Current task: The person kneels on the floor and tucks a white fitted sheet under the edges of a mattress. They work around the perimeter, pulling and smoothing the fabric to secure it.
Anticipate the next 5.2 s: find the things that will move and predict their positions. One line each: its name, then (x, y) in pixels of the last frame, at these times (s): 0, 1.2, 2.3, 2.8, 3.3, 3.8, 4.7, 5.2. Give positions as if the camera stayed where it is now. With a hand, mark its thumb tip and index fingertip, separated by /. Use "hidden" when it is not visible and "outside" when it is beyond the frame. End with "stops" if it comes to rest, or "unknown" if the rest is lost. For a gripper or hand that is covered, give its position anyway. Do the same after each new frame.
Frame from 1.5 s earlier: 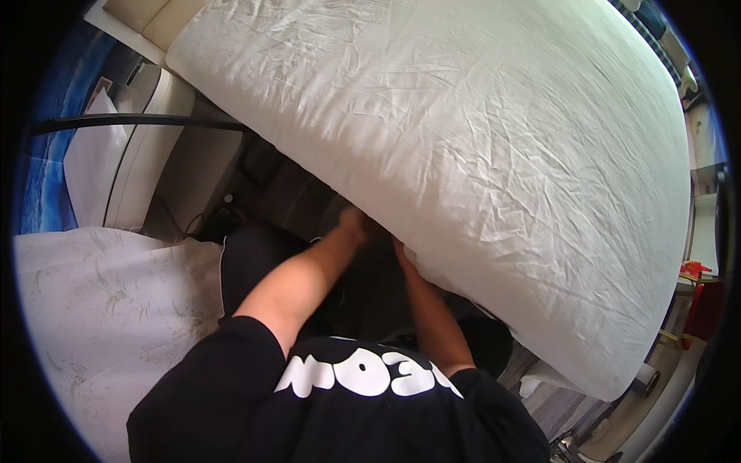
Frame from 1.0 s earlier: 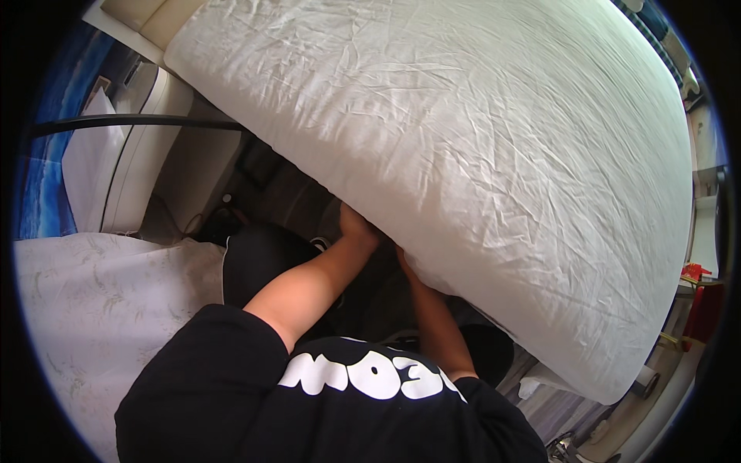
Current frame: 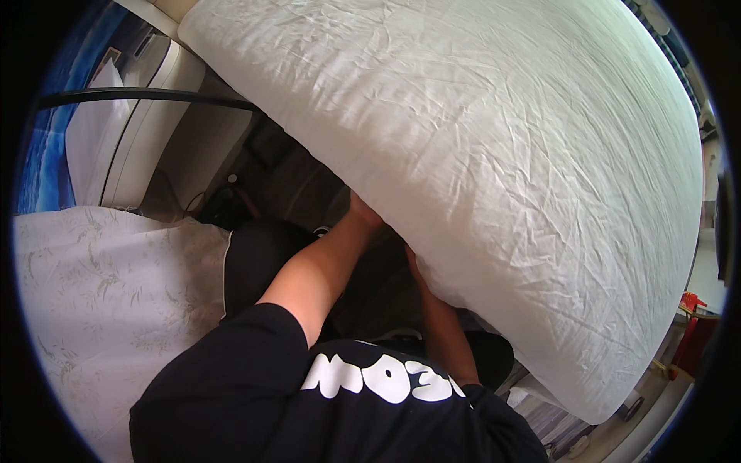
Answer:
white bed sheet: (486, 156) (494, 186) (493, 190) (486, 193) (504, 207) (509, 207) (527, 223) (531, 226)
left hand: (368, 165)/(390, 158) (387, 186)/(415, 180) (403, 222)/(426, 224) (419, 206)/(441, 207) (417, 207)/(436, 211) (433, 222)/(458, 228) (445, 224)/(470, 232) (443, 225)/(466, 232)
right hand: (415, 241)/(433, 225) (422, 266)/(428, 251) (440, 257)/(446, 245) (431, 274)/(439, 262) (451, 255)/(463, 242) (454, 269)/(464, 256) (514, 316)/(515, 306) (533, 315)/(531, 295)

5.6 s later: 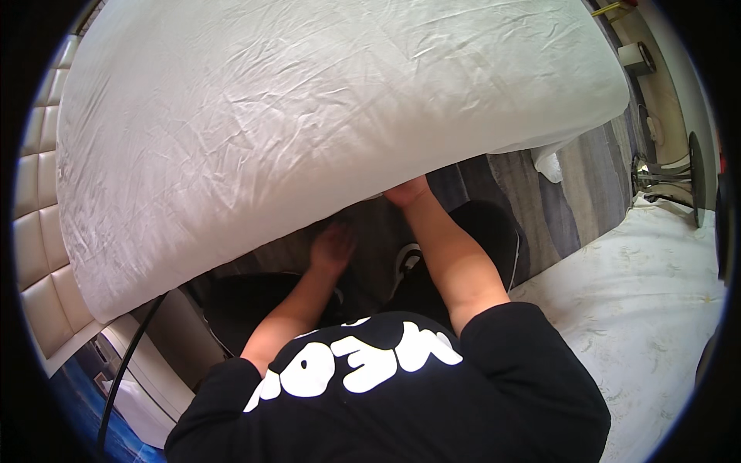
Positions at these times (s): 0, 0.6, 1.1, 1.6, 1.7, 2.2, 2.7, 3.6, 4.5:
white bed sheet: (301, 110) (303, 110) (301, 111) (298, 113) (295, 109) (278, 102) (268, 95) (397, 83) (433, 71)
left hand: (326, 219)/(339, 213) (334, 203)/(334, 195) (322, 182)/(334, 170) (316, 182)/(333, 169) (316, 183)/(331, 170) (333, 178)/(347, 170) (340, 176)/(354, 167) (404, 204)/(405, 186) (440, 175)/(444, 154)
right hand: (403, 137)/(377, 133) (401, 138)/(378, 134) (402, 145)/(389, 143) (397, 150)/(380, 144) (394, 147)/(374, 141) (394, 134)/(372, 131) (478, 177)/(473, 163) (469, 177)/(462, 147) (457, 156)/(445, 136)

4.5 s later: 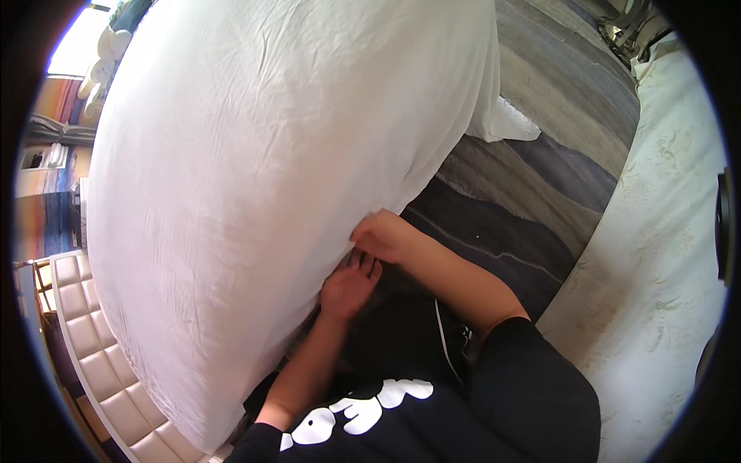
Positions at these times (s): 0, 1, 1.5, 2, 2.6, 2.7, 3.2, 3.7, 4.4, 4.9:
white bed sheet: (266, 179) (270, 161) (276, 152) (273, 145) (287, 136) (284, 137) (280, 129) (290, 114) (287, 105) (276, 117)
left hand: (353, 266)/(345, 242) (367, 249)/(367, 226) (363, 232)/(366, 229) (369, 223)/(371, 228) (413, 223)/(414, 190) (418, 196)/(404, 167) (404, 184)/(411, 166) (405, 187)/(415, 163) (402, 184)/(412, 163) (402, 182)/(410, 162)
right hand: (356, 236)/(336, 221) (421, 185)/(403, 162) (425, 120)/(373, 112) (460, 149)/(443, 134) (445, 93)/(399, 87) (444, 93)/(401, 88) (473, 112)/(456, 103) (460, 71)/(421, 62) (473, 73)/(447, 62) (462, 41)/(448, 48)

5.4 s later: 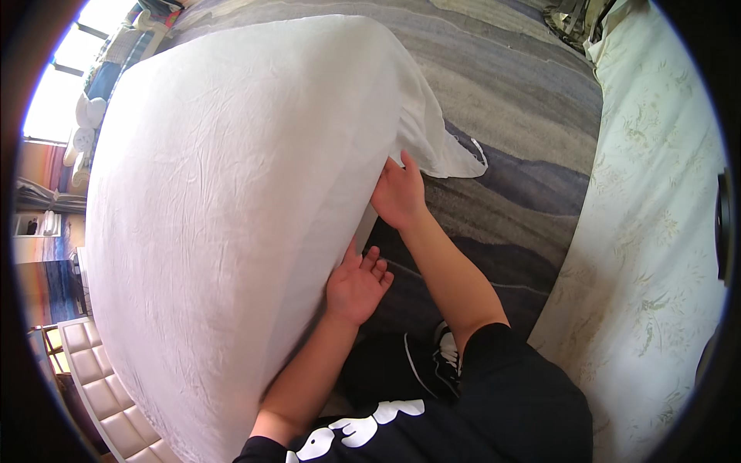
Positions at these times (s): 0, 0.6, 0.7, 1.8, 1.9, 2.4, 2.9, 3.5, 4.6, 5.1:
white bed sheet: (237, 203) (213, 227) (211, 229) (190, 238) (190, 238) (190, 238) (190, 238) (214, 161) (217, 168) (224, 157)
left hand: (353, 255)/(358, 233) (371, 307)/(376, 294) (369, 308)/(374, 295) (539, 429)/(539, 406) (561, 419)/(561, 396) (519, 275)/(516, 267) (461, 200)/(461, 199) (402, 162)/(404, 162) (399, 157)/(386, 145) (404, 162)/(378, 143)
right hand: (401, 148)/(365, 147) (398, 169)/(398, 155) (398, 178)/(401, 160) (434, 380)/(433, 367) (464, 373)/(458, 367) (552, 238)/(537, 231) (485, 133)/(477, 135) (404, 120)/(390, 95) (400, 129)/(386, 112) unknown

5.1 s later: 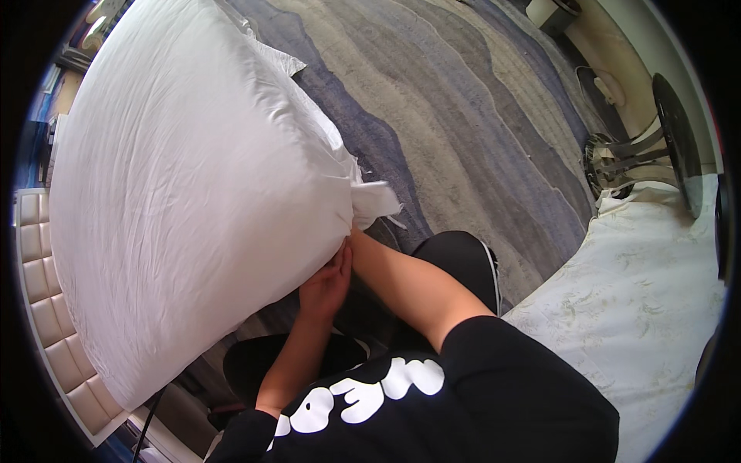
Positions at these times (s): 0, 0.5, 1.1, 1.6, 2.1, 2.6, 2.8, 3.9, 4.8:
white bed sheet: (191, 197) (198, 189) (199, 185) (201, 197) (191, 198) (193, 203) (194, 205) (197, 224) (193, 228)
left hand: (333, 270)/(326, 233) (310, 259)/(308, 238) (331, 282)/(330, 272) (363, 250)/(360, 234) (321, 239)/(313, 225) (276, 258)/(264, 247) (292, 268)/(280, 254) (256, 271)/(260, 243) (265, 276)/(270, 254)

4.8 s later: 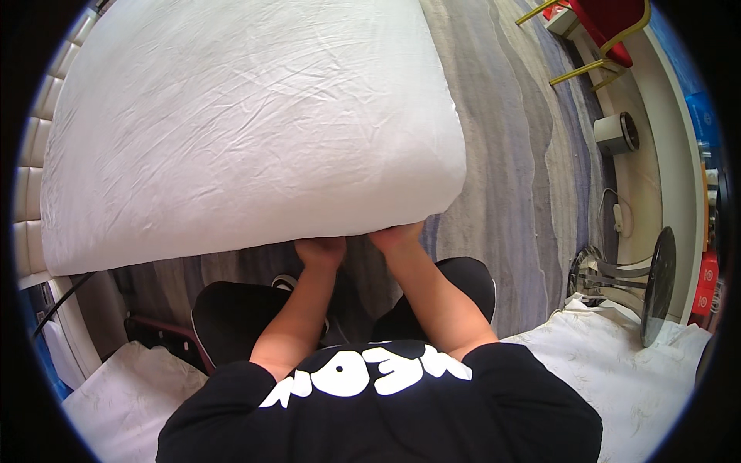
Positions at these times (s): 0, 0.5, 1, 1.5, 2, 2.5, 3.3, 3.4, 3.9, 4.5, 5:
white bed sheet: (261, 127) (261, 122) (209, 57) (209, 57) (209, 57) (209, 57) (209, 57) (209, 57) (282, 84) (274, 94) (272, 91)
left hand: (297, 212)/(312, 195) (343, 226)/(350, 225) (377, 282)/(383, 290) (508, 368)/(498, 368) (618, 212)/(604, 225) (543, 24)/(544, 38) (541, 40)/(538, 43) (521, 46)/(518, 48) (412, 120)/(407, 122) (400, 116)/(395, 117) (396, 129)/(378, 115)
right hand: (419, 185)/(397, 169) (425, 181)/(415, 170) (429, 231)/(416, 224) (579, 320)/(564, 311) (651, 180)/(637, 174) (564, 4)/(547, 8) outside/(483, 5) (471, 14)/(469, 23) (379, 58)/(388, 68) (393, 67)/(382, 72) (393, 64)/(372, 65)

